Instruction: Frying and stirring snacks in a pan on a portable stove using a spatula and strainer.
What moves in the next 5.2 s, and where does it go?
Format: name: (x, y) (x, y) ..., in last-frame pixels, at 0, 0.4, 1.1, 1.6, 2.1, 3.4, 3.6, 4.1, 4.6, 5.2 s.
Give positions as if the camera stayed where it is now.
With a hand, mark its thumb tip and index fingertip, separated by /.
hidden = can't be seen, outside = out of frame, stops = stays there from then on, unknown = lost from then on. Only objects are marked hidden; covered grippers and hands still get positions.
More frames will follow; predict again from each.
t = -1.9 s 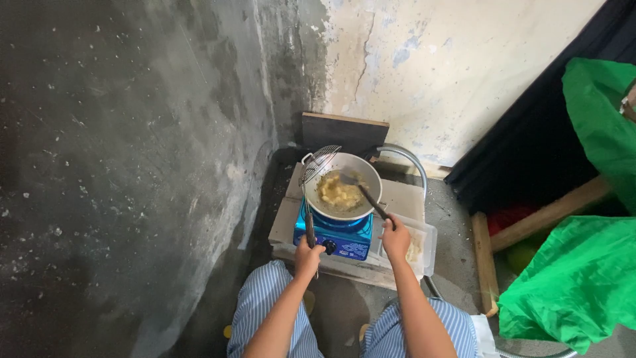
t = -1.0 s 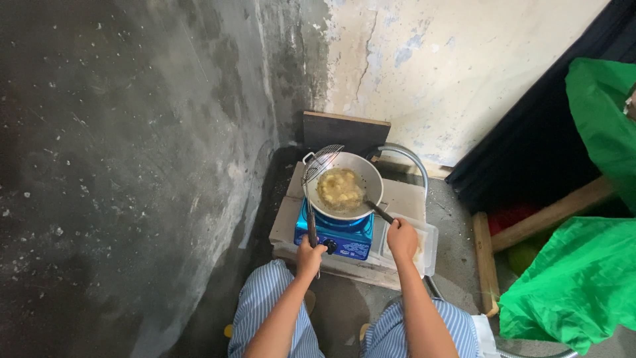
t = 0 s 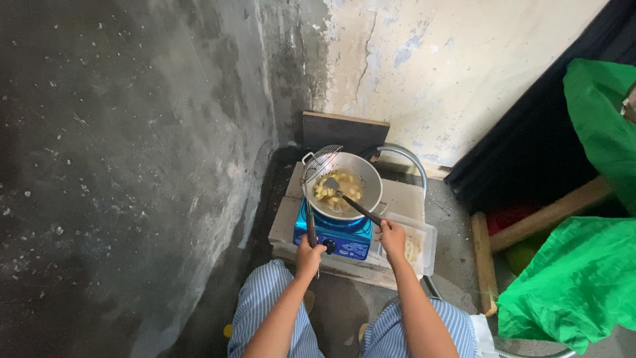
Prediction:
black-handled metal spatula: (354, 205) (348, 200) (377, 194) (372, 200) (372, 206) (358, 207) (356, 207) (362, 195) (372, 203) (371, 206)
right hand: (384, 220)/(381, 219) (379, 219)/(376, 214) (393, 219)/(395, 214) (400, 220)/(398, 218) (401, 223)/(396, 222) (394, 223)/(387, 221) (390, 221)/(384, 219) (395, 218)/(389, 215) (402, 219)/(394, 220) (399, 218)/(391, 220)

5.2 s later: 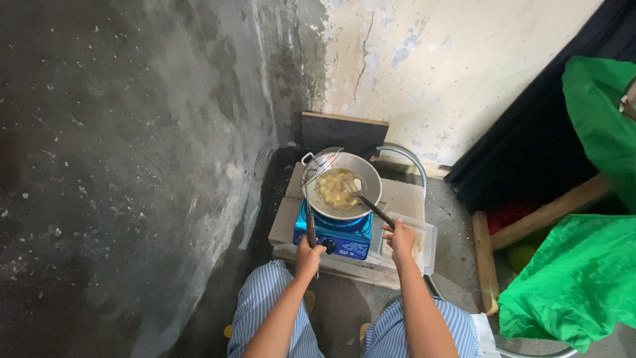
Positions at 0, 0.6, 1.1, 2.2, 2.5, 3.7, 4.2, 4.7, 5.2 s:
right hand: (399, 218)/(391, 220) (388, 220)/(382, 223) (380, 226)/(379, 228) (381, 227)/(380, 227) (382, 226)/(381, 226) (390, 222)/(384, 224) stops

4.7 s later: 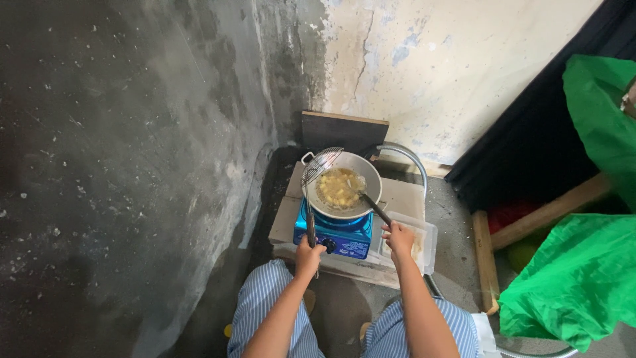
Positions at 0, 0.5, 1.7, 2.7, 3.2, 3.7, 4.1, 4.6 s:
black-handled metal spatula: (372, 204) (365, 198) (382, 196) (352, 205) (350, 204) (350, 201) (369, 195) (378, 197)
right hand: (393, 221)/(389, 223) (389, 220)/(388, 220) (397, 220)/(400, 215) (378, 225)/(378, 221) (379, 225)/(377, 218) (383, 222)/(380, 214) (392, 219)/(392, 213) (395, 218)/(396, 216)

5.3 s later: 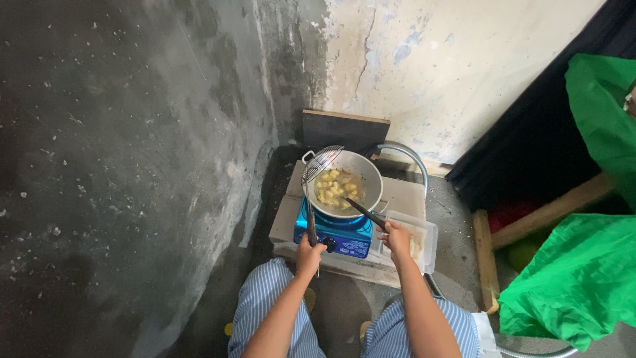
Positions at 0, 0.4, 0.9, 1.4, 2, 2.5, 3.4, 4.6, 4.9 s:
black-handled metal spatula: (358, 208) (358, 205) (351, 200) (374, 195) (383, 192) (383, 198) (365, 207) (352, 203) (353, 201)
right hand: (387, 224)/(383, 221) (387, 221)/(384, 218) (385, 219)/(381, 213) (394, 218)/(394, 213) (397, 217)/(399, 212) (396, 213)/(399, 212) (388, 216)/(386, 218) (375, 223)/(375, 216) (375, 221)/(375, 214)

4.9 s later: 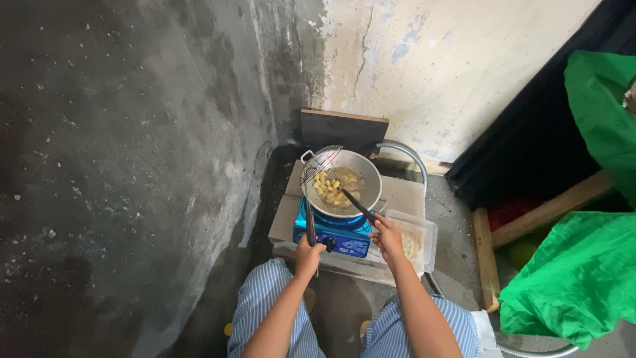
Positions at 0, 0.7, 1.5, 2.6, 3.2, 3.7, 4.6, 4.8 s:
black-handled metal spatula: (353, 201) (350, 199) (362, 200) (380, 192) (385, 196) (376, 203) stops
right hand: (375, 220)/(375, 213) (375, 220)/(375, 212) (384, 220)/(382, 213) (397, 217)/(400, 209) (398, 216)/(400, 210) (395, 219)/(394, 213) (397, 212)/(399, 210) (395, 212)/(395, 212)

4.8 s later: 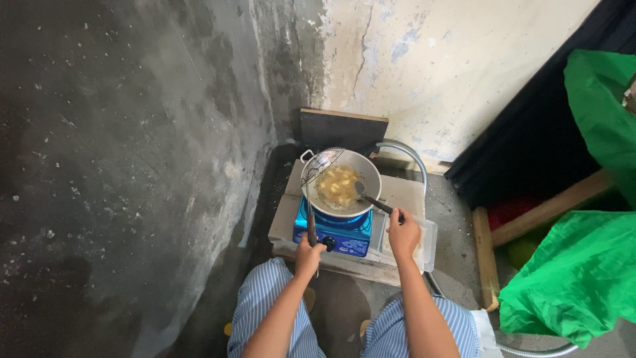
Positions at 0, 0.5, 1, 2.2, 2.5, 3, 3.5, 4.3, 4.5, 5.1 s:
black-handled metal spatula: (379, 204) (365, 202) (372, 193) (384, 194) (373, 202) (363, 213) (360, 205) (373, 197) stops
wire strainer with black handle: (311, 193) (311, 192) (310, 191) (318, 193) (318, 195) (318, 196) (321, 196) (320, 194) (323, 194) (325, 192)
left hand: (325, 246)/(318, 240) (324, 247)/(318, 241) (324, 246)/(317, 239) (330, 243)/(322, 238) (332, 243)/(326, 239) (335, 241)/(331, 238) (336, 241)/(331, 237) (334, 242)/(329, 237) stops
right hand: (395, 211)/(395, 210) (392, 211)/(389, 208) (397, 210)/(396, 206) (396, 213)/(398, 209) (387, 217)/(387, 213) (379, 228)/(376, 231) (375, 224)/(379, 224) (381, 219)/(384, 217) stops

